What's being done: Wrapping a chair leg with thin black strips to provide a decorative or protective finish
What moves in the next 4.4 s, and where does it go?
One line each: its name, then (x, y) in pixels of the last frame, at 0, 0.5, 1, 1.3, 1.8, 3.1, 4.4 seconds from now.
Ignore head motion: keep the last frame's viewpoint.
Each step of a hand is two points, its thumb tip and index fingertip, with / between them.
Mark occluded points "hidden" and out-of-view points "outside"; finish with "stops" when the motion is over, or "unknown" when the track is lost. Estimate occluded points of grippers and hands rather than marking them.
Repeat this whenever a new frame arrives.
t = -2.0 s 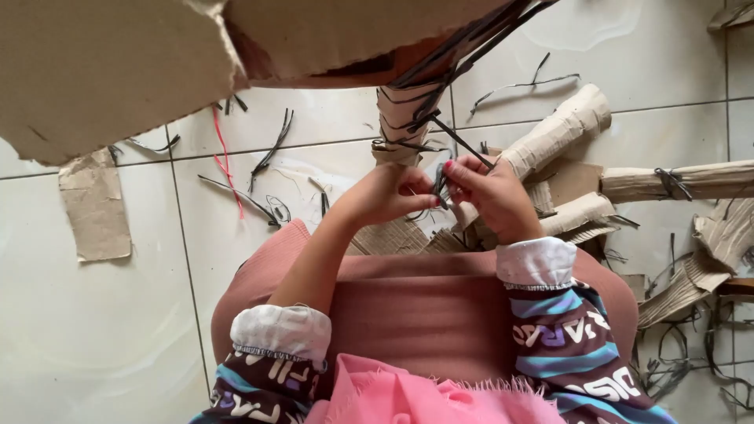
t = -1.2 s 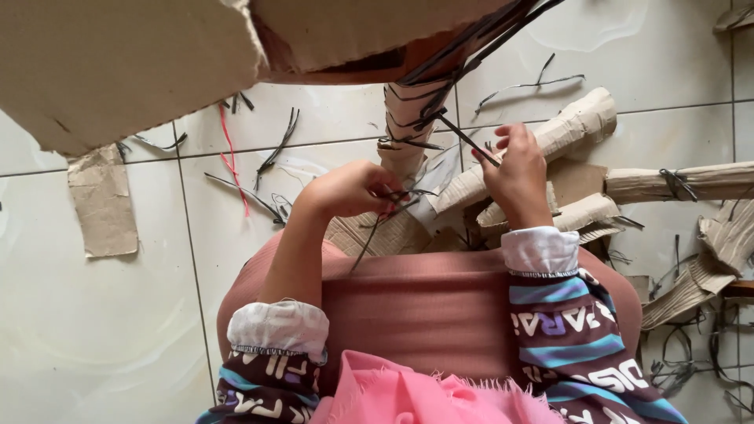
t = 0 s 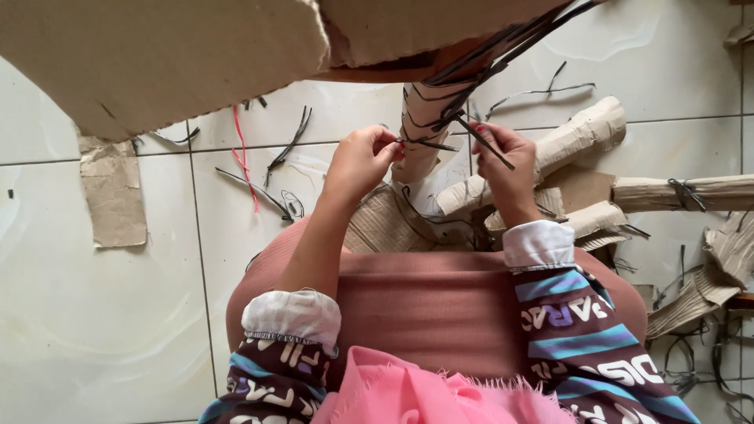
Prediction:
thin black strip: (406, 141) (407, 142) (443, 173) (435, 189) (422, 174) (410, 176) (406, 142)
left hand: (400, 148)/(402, 147) (402, 150)/(401, 144) (436, 166)/(440, 180) (420, 181)/(415, 188) (424, 191)/(419, 190) (396, 169)/(399, 176) (400, 145)/(384, 97)
right hand: (482, 126)/(473, 124) (482, 125)/(474, 119) (461, 181)/(455, 176) (467, 200)/(467, 192) (438, 188)/(433, 171) (453, 184)/(443, 173) (481, 123)/(480, 122)

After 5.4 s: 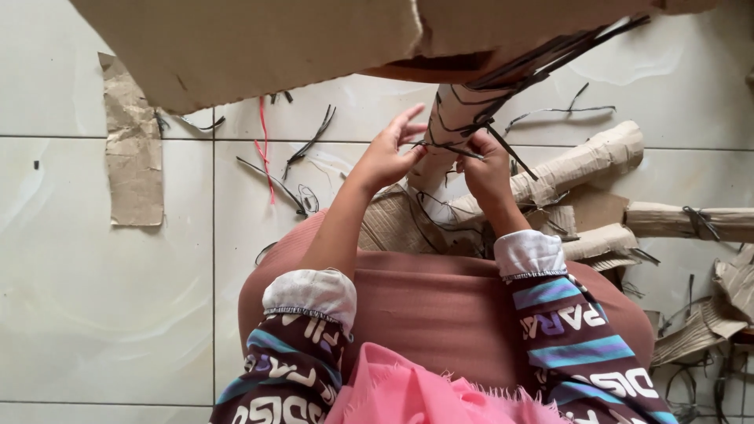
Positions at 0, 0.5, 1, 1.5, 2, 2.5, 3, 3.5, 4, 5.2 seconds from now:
thin black strip: (424, 144) (432, 143) (428, 142) (431, 143) (419, 188) (432, 171) (443, 172) (443, 167) (440, 170) (432, 152)
left hand: (424, 150)/(423, 105) (425, 149)/(422, 144) (430, 149)/(415, 122) (426, 148)/(425, 144) (439, 166)/(431, 181) (436, 176)/(434, 177) (446, 173)/(446, 165) (455, 179)/(448, 175) (444, 191)/(438, 184) (383, 123)/(393, 128)
right hand: (464, 147)/(456, 149) (467, 150)/(458, 160) (465, 149)/(451, 150) (466, 149)/(451, 150) (460, 167)/(460, 166) (440, 172)/(435, 172) (437, 192)/(440, 193) (452, 168)/(456, 162) (442, 160)/(443, 170) (448, 174)/(453, 179)

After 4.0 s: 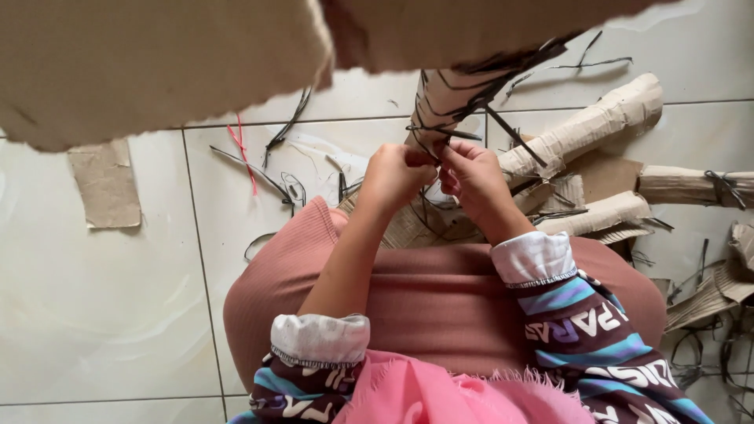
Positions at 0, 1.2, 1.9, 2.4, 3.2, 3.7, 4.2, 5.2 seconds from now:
thin black strip: (431, 155) (421, 138) (425, 148) (420, 145) (415, 148) (415, 150) (412, 163) (413, 162)
left hand: (437, 180)/(431, 171) (365, 105)/(377, 111) (415, 147)/(414, 142) (418, 145)/(417, 140) (416, 157)/(415, 155) (409, 159)/(417, 152) (415, 162)/(417, 153) (411, 165)/(413, 162)
right hand: (434, 144)/(436, 155) (440, 164)/(445, 170) (438, 173)/(441, 176) (414, 186)/(420, 192) (426, 156)/(420, 157) (421, 148)/(426, 153) (415, 155)/(422, 151) (417, 173)/(417, 165)

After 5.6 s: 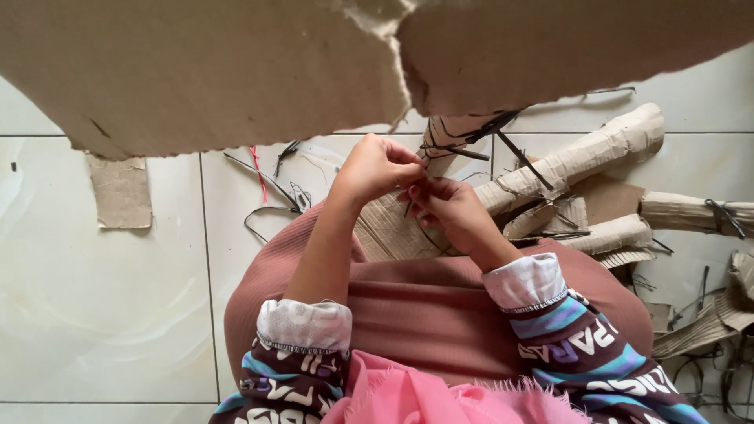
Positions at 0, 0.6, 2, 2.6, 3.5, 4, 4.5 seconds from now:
thin black strip: (418, 183) (411, 185) (418, 175) (419, 173) (424, 160) (430, 160) (434, 167)
left hand: (423, 177)/(426, 172) (422, 172)/(422, 170) (421, 178)/(421, 171) (419, 175)/(404, 148) (420, 168)/(405, 145) (415, 149)/(400, 136) (428, 170)/(412, 145)
right hand: (408, 190)/(407, 191) (418, 176)/(412, 178) (427, 164)/(431, 161) (426, 166)/(423, 165) (432, 175)/(440, 162) (452, 179)/(472, 174) (451, 187)/(472, 189)

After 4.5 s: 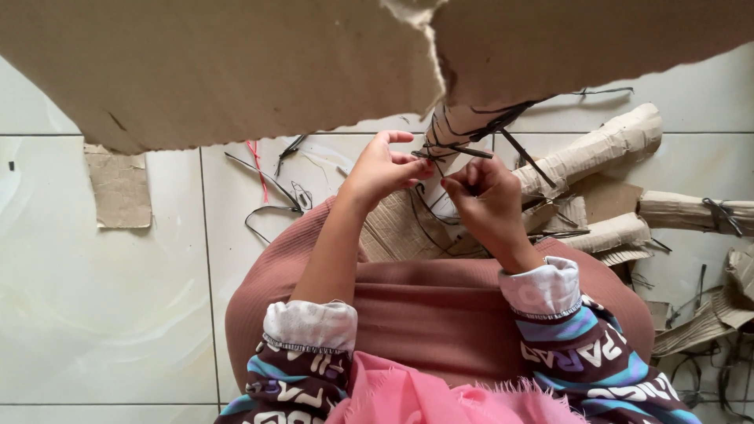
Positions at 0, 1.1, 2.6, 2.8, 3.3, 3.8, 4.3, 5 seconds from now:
thin black strip: (434, 163) (431, 161) (431, 157) (430, 159) (431, 158) (434, 163) (433, 166) (439, 193)
left hand: (427, 165)/(412, 141) (421, 157)/(393, 122) (434, 165)/(402, 120) (428, 162)/(408, 116) (430, 174)/(420, 123) (422, 148)/(428, 148) (426, 140)/(431, 143) (406, 171)/(391, 156)
right hand: (451, 182)/(471, 184) (427, 199)/(426, 192) (442, 192)/(438, 199) (442, 194)/(435, 198) (443, 196)/(435, 197) (447, 190)/(438, 199) (457, 186)/(450, 205) (446, 198)/(443, 194)

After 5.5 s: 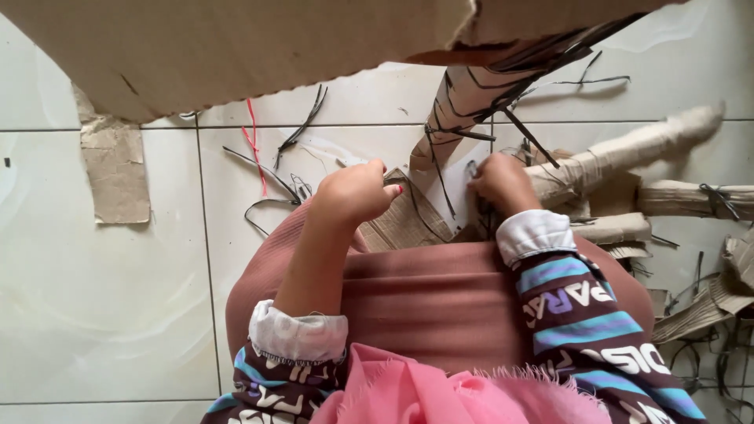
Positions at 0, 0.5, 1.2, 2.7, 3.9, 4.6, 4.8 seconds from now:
thin black strip: (475, 171) (486, 168) (461, 170) (445, 164) (419, 136) (419, 161) (422, 165)
left hand: (399, 190)/(380, 179) (433, 194)/(431, 183) (463, 186)/(466, 172) (409, 160)/(415, 154) (406, 141)/(410, 143) (411, 157)/(413, 158) (417, 164)/(419, 163)
right hand: (468, 184)/(473, 182) (500, 154)/(496, 144) (464, 194)/(460, 184) (460, 194)/(459, 200) (464, 136)/(460, 146) (458, 182)/(449, 183) (456, 186)/(445, 186)

